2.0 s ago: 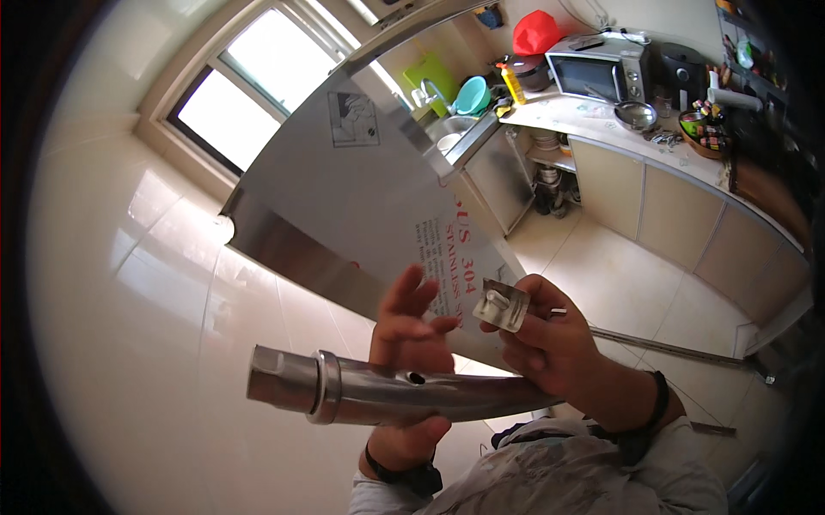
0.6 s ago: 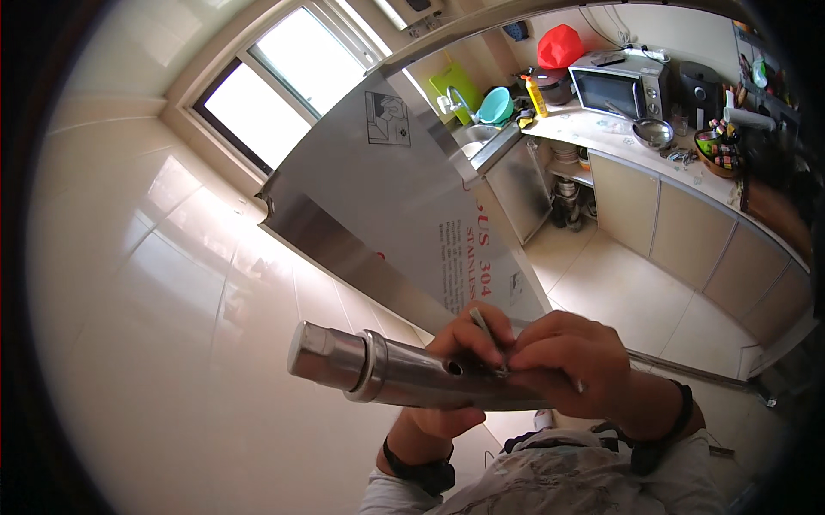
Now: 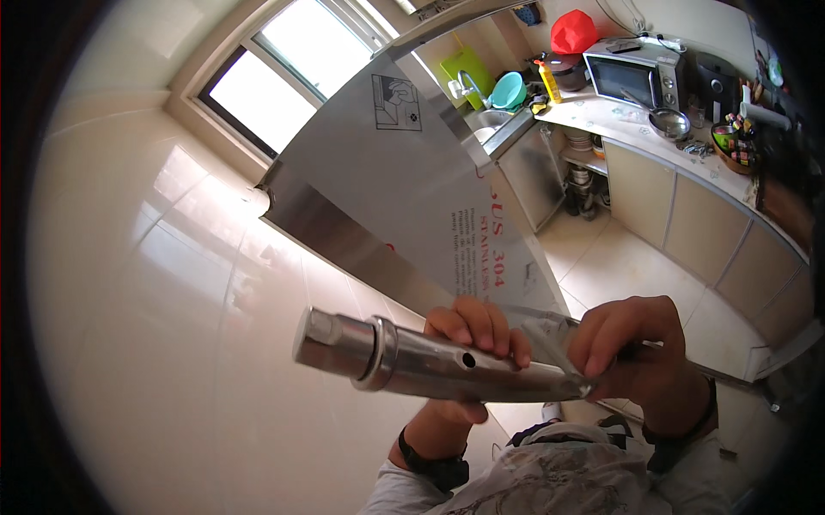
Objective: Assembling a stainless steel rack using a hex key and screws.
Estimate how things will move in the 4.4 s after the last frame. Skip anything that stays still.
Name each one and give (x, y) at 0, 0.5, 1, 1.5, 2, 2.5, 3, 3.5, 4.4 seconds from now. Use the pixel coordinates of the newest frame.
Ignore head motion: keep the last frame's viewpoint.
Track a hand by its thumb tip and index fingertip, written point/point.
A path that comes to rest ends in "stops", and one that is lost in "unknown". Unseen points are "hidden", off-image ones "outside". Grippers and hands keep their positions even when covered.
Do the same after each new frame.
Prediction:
stainless steel leg tube: (464, 373) (468, 337) (576, 335) (620, 358) (599, 356) (600, 349) (614, 351) (617, 337) (615, 342)
small metal bracket with bolt: (567, 360) (542, 368) (654, 328) hidden hidden hidden hidden hidden hidden
hex key: (648, 344) (614, 310) hidden hidden hidden hidden hidden hidden hidden
left hand: (475, 423)/(462, 333) (477, 400)/(479, 300) (594, 387)/(559, 286) (640, 422)/(590, 316) (616, 426)/(571, 314) (622, 410)/(570, 306) (632, 411)/(584, 308) (633, 404)/(590, 294) (629, 409)/(591, 300)
right hand: (580, 399)/(588, 364) (562, 376)/(542, 336) (648, 316)/(621, 262) unknown

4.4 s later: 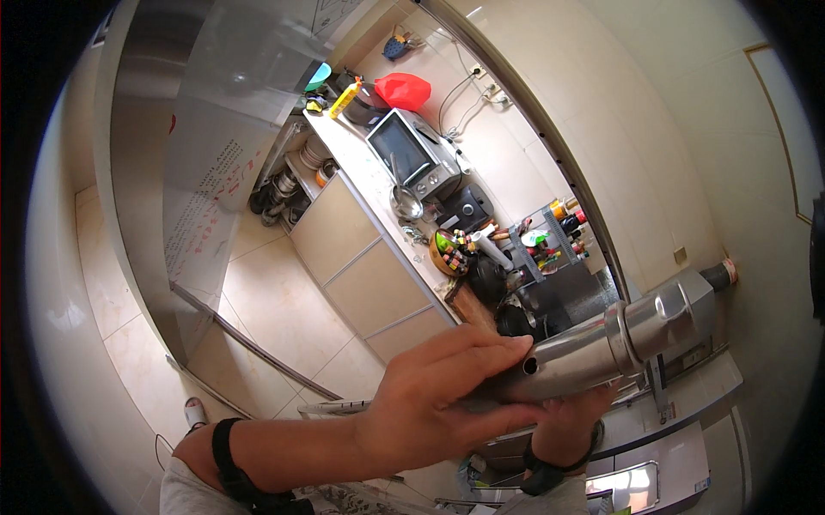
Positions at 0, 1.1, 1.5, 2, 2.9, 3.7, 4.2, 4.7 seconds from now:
stainless steel leg tube: (531, 371) (540, 378) (535, 377) (537, 381) (505, 365) (500, 344) (424, 329) (423, 305)
small metal bracket with bolt: hidden hidden hidden hidden (541, 385) (555, 342) hidden hidden
left hand: (527, 418)/(532, 339) (533, 418)/(540, 342) (529, 420)/(534, 340) (530, 422)/(537, 346) (490, 409)/(490, 346) (493, 388)/(483, 332) (430, 370)/(409, 320) (416, 358)/(371, 293)
right hand: (551, 395)/(602, 325) (553, 383)/(592, 365) (556, 385)/(595, 371) (582, 380)/(628, 332) (536, 402)/(555, 343) (512, 390)/(491, 299) (457, 362)/(392, 299) (465, 336)/(383, 267)

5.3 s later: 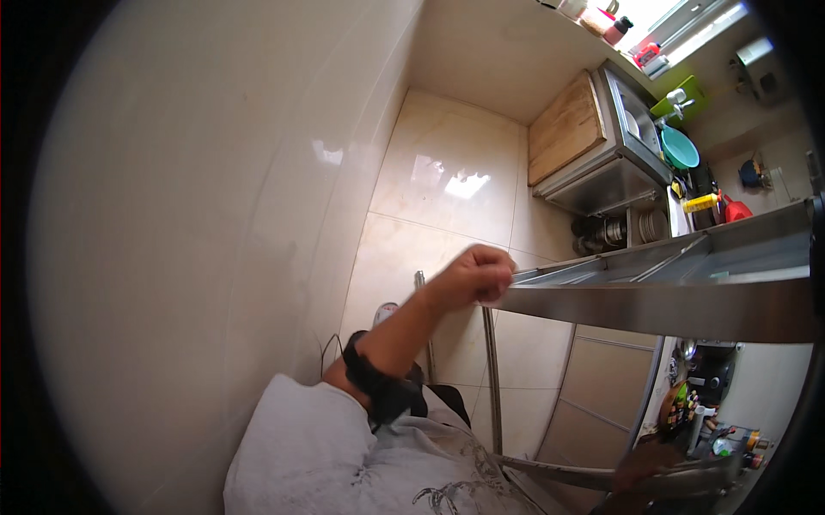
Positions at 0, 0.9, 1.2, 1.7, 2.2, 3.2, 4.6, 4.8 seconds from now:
stainless steel leg tube: (632, 482) hidden hidden hidden hidden (546, 472) hidden hidden
small metal nut: hidden (421, 196) (421, 196) (421, 197) (433, 199) (580, 227) hidden hidden
stainless steel rack frame with shelf: (657, 283) (657, 283) (657, 283) (657, 283) (657, 283) (657, 283) (763, 301) (774, 308)
left hand: (504, 272)/(494, 286) (412, 233)/(413, 232) (415, 212)/(418, 209) (419, 207)/(421, 203) (421, 231)/(422, 230) (563, 232)/(571, 215) (814, 274)/(816, 263) unknown
right hand: (677, 490)/(656, 470) (561, 374)/(555, 364) (547, 364)/(543, 355) (530, 367)/(527, 360) (543, 369)/(538, 361) (553, 499)/(538, 481) unknown

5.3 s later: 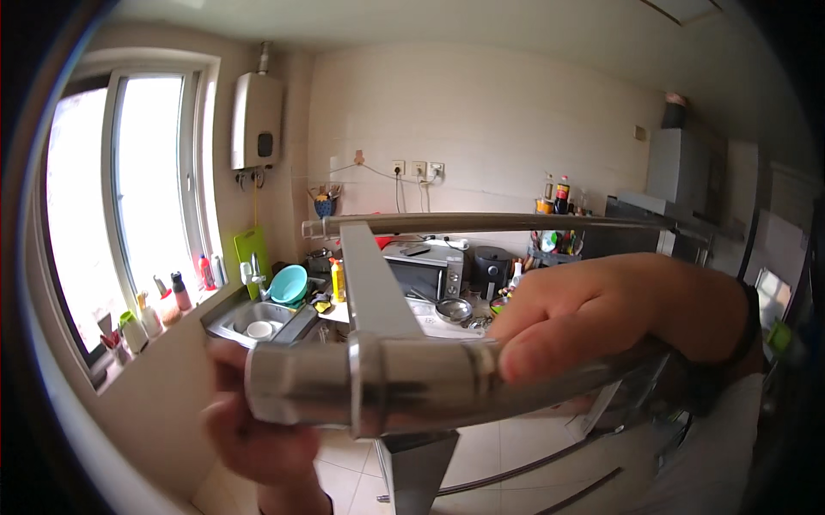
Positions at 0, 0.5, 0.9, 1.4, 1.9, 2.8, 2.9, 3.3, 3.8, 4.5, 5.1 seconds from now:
stainless steel leg tube: (528, 386) (466, 429) (436, 402) (367, 401) (376, 364) (438, 383) (443, 388) (453, 412) (510, 414) (414, 406) (424, 410)
small metal bracket with bolt: (487, 367) (416, 411) (425, 388) (437, 395) (439, 362) (451, 383) (453, 386) (449, 357) hidden hidden hidden
stainless steel rack frame with shelf: (412, 444) (412, 444) (412, 444) (412, 444) (412, 444) (360, 367) (343, 369) (358, 374) (357, 368) stops
left hand: (228, 390)/(245, 340) (286, 470)/(272, 361) (304, 436)/(269, 350) (336, 445)/(269, 372) (356, 406)/(297, 348) (438, 463)/(447, 388) (408, 464)/(413, 400) (435, 472)/(433, 434) (432, 480)/(445, 419) (430, 475)/(446, 387) (434, 483)/(458, 390)
right hand: (486, 360)/(543, 408) (404, 428)/(504, 433) (398, 411)/(463, 382) (402, 431)/(391, 302) (410, 412)/(414, 288) (441, 415)/(409, 294) (453, 425)/(408, 300) (496, 471)/(419, 299) (494, 425)/(491, 295) (395, 384)/(442, 306) (438, 378)/(432, 301)

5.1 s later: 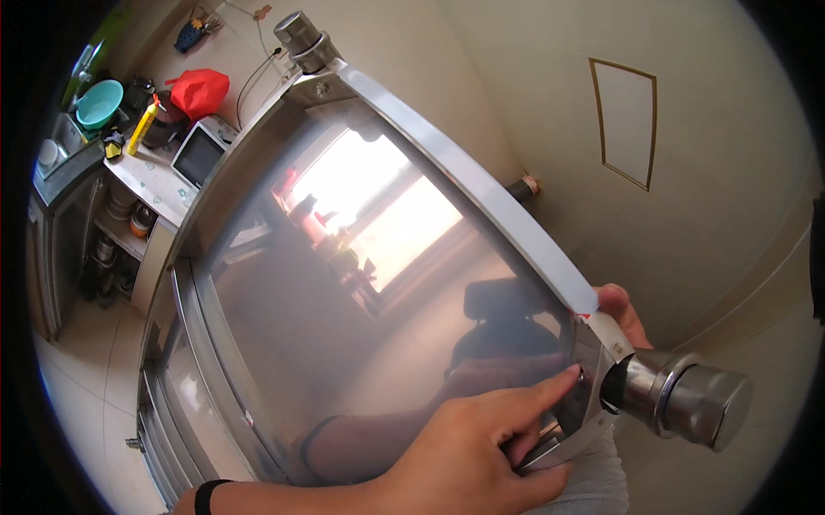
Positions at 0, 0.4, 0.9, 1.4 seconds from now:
stainless steel leg tube: (634, 384) (615, 389) (634, 396) (637, 394)
stainless steel rack frame with shelf: (329, 322) (442, 372) stops
left hand: (552, 469)/(574, 374) outside/(617, 383) (636, 440)/(660, 394) (701, 437)/(635, 391)
right hand: (614, 361)/(597, 293) (660, 407)/(522, 290) (636, 400)/(537, 305) (626, 395)/(542, 293)

